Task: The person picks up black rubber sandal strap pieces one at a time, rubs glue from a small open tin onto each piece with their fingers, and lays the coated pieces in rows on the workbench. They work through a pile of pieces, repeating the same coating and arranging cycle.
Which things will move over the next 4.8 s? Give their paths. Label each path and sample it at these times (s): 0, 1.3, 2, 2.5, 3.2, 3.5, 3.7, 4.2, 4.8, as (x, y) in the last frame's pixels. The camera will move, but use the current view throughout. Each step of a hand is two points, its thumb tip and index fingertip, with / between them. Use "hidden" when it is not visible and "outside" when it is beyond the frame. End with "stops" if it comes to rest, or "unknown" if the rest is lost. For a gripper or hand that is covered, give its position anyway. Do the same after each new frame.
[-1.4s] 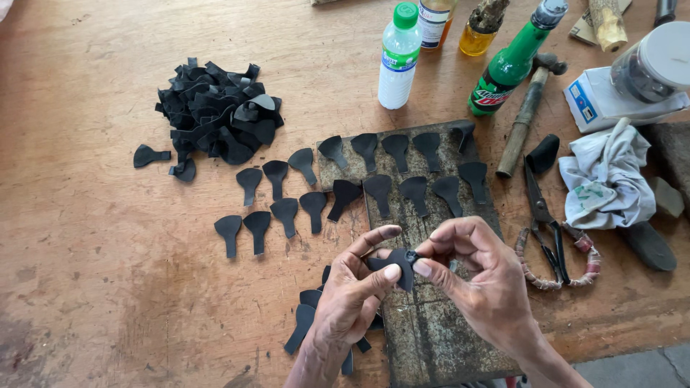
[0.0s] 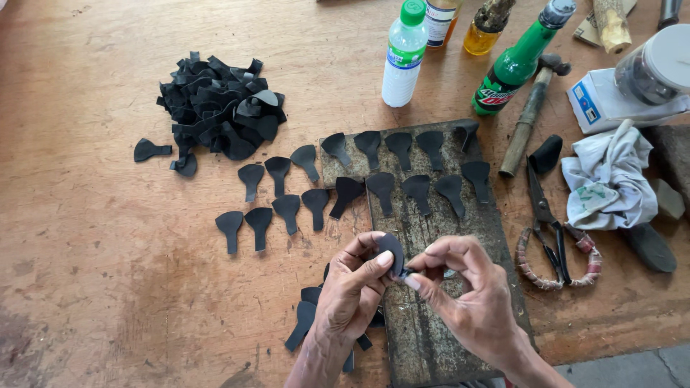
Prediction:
small black glue applicator: (405, 272) (405, 261) (406, 270) (400, 278) (514, 274) (515, 270) (518, 271) (489, 266) (484, 257)
black rubber strap piece: (391, 257) (391, 264) (387, 260) (388, 258) (448, 224) (476, 233) (478, 231) (481, 225) (481, 225)
left hand: (384, 254)/(385, 238) (385, 256)/(382, 235) (382, 252)/(377, 227) (383, 252)/(379, 229) (444, 224)/(442, 205) (472, 227)/(476, 215) (472, 223)/(477, 213) (449, 217)/(432, 218) (466, 159)/(475, 141)
right hand: (413, 281)/(429, 257) (413, 268)/(427, 248) (417, 278)/(428, 259) (413, 283)/(425, 267) (528, 284)/(544, 264) (526, 280)/(544, 261) (529, 281)/(545, 263) (500, 274)/(514, 257) (493, 266)/(510, 250)

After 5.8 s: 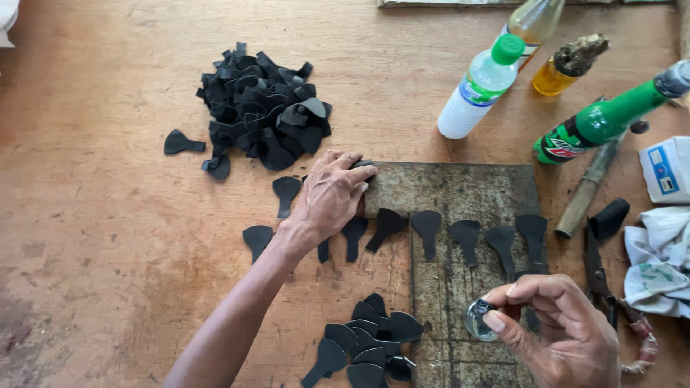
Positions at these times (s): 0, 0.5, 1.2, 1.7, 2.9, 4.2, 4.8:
small black glue applicator: (482, 308) (433, 294) (432, 280) (434, 292) (426, 305) (388, 331) (561, 327)
bunch of black rubber strap pieces: (334, 178) (331, 190) (351, 182) (357, 175) (246, 327) stops
left hand: (363, 185)/(374, 168) (301, 184)/(294, 168) (357, 197)/(340, 171) (350, 179)/(355, 163) (386, 232)/(385, 198) (303, 324)/(286, 294) (398, 375)/(404, 338)
right hand: (496, 316)/(513, 295) (449, 304)/(463, 277) (446, 283)/(456, 257) (447, 298)/(457, 274) (440, 308)/(449, 282) (404, 341)/(417, 317) (576, 338)/(623, 319)

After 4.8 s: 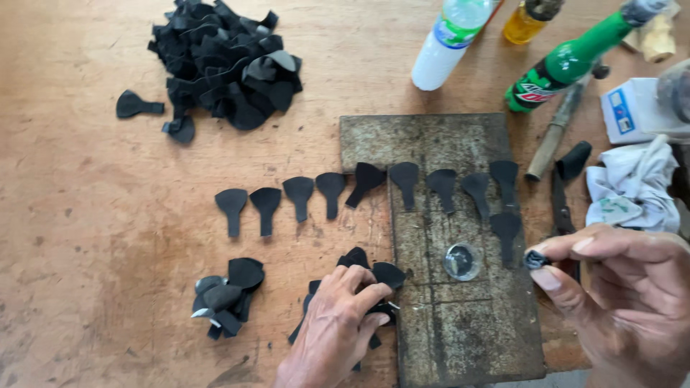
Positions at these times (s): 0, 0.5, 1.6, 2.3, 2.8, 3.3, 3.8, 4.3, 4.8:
small black glue applicator: (535, 260) (529, 282) (437, 252) (467, 238) (446, 242) (450, 226) (437, 237) (435, 258) (430, 252)
black rubber strap piece: hidden hidden (388, 271) (428, 257) (428, 255) (426, 256) (423, 252) stops
left hand: (385, 326)/(388, 291) (377, 325)/(384, 286) (389, 286)/(395, 262) (417, 266)/(420, 239) (417, 261)/(422, 237) (415, 260)/(420, 237) (411, 256)/(415, 233) stops
right hand: (548, 268)/(590, 244) (544, 291)/(569, 271) (439, 258)/(447, 248) (474, 249)/(490, 230) (455, 248)/(472, 223) (461, 236)/(482, 213) (447, 248)/(464, 225) (443, 267)/(454, 240) (440, 261)/(453, 238)

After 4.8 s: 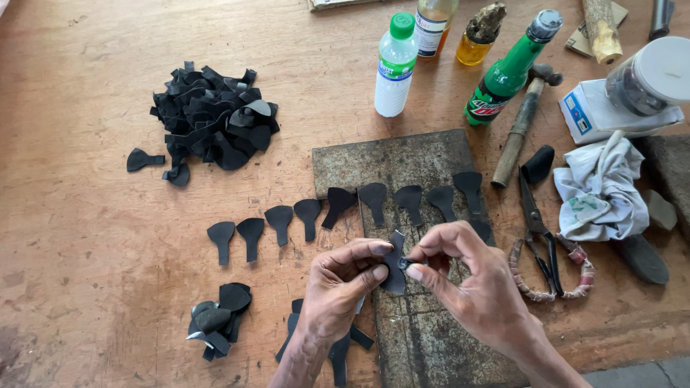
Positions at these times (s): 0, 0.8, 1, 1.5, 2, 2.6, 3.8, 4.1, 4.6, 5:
small black glue applicator: (404, 264) (410, 266) (399, 277) (404, 256) (406, 252) (397, 256) (398, 263) (405, 248) (396, 266) (397, 263)
black rubber strap piece: (395, 265) (382, 253) (380, 250) (375, 256) (382, 269) (381, 268) (379, 253) (387, 269) (381, 268) (381, 257)
left hand: (384, 270)/(386, 248) (373, 260)/(369, 236) (372, 257)/(367, 232) (383, 263)/(361, 218) (388, 268)/(368, 225) (386, 265)/(371, 227) (379, 258)/(367, 228) (381, 260)/(375, 235) (375, 255)/(369, 235) (370, 251)/(361, 239)
right hand: (415, 272)/(425, 249) (417, 275)/(431, 256) (409, 283)/(416, 264) (412, 268)/(425, 248) (413, 262)/(425, 237) (407, 268)/(418, 242) (407, 274)/(422, 255) (413, 257)/(430, 239) (402, 272)/(416, 253) (405, 269)/(420, 253)

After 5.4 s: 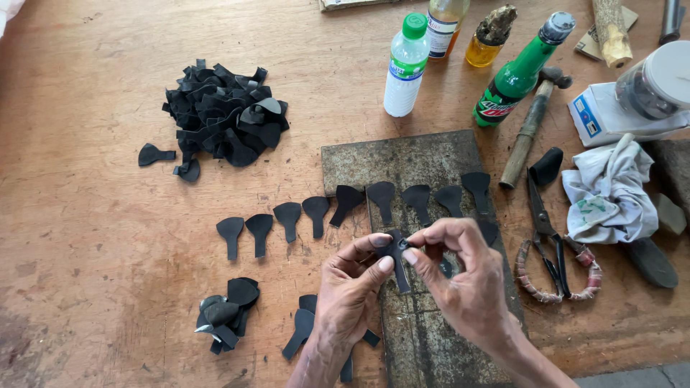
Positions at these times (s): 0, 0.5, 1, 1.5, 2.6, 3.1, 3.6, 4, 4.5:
small black glue applicator: (403, 245) (405, 249) (400, 272) (409, 269) (453, 275) (458, 264) (440, 271) (434, 267) (447, 264)
black rubber strap piece: (396, 257) (390, 256) (389, 255) (390, 255) (433, 168) (454, 148) (463, 143) stops
left hand: (385, 262)/(384, 241) (384, 261)/(382, 239) (385, 265)/(384, 235) (389, 272)/(386, 235) (434, 188)/(433, 166) (456, 161)/(455, 140) (383, 194)/(353, 228) (366, 285)/(367, 260) (368, 272)/(371, 263)
right hand: (411, 254)/(429, 238) (412, 259)/(428, 242) (409, 278)/(420, 260) (419, 279)/(431, 260) (465, 283)/(479, 267) (468, 271)/(480, 254) (447, 285)/(451, 261) (439, 276)/(446, 264) (453, 273)/(460, 255)

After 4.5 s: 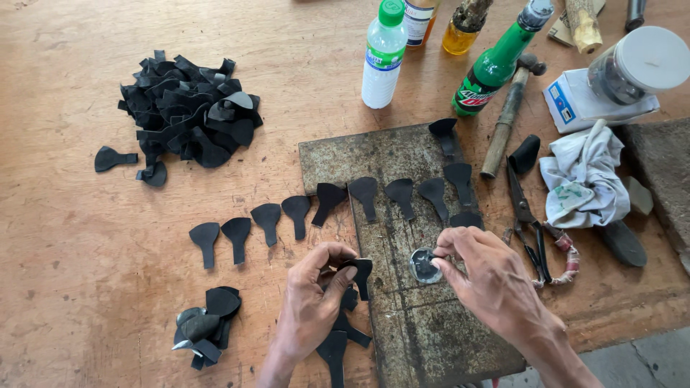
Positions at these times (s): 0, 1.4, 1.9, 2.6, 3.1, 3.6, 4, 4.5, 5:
small black glue applicator: (432, 257) (416, 247) (397, 228) (401, 223) (401, 233) (395, 251) (387, 278) (388, 275) (394, 268)
black rubber strap piece: (359, 274) (372, 256) (385, 259) (384, 257) (385, 254) (380, 253) (378, 254) (374, 252) (369, 263)
left hand: (355, 271)/(357, 261) (367, 268)/(367, 246) (376, 271)/(378, 246) (378, 269)/(376, 247) (374, 268)/(374, 247) (370, 267)/(371, 243) (367, 268)/(366, 244) (367, 262)/(364, 239) (372, 263)/(366, 234)
right hand: (439, 265)/(445, 247) (424, 256)/(433, 232) (407, 238)/(420, 210) (409, 234)/(428, 211) (411, 241)/(427, 219) (405, 259)/(417, 227) (396, 282)/(407, 256) (397, 286)/(409, 256) (400, 276)/(414, 249)

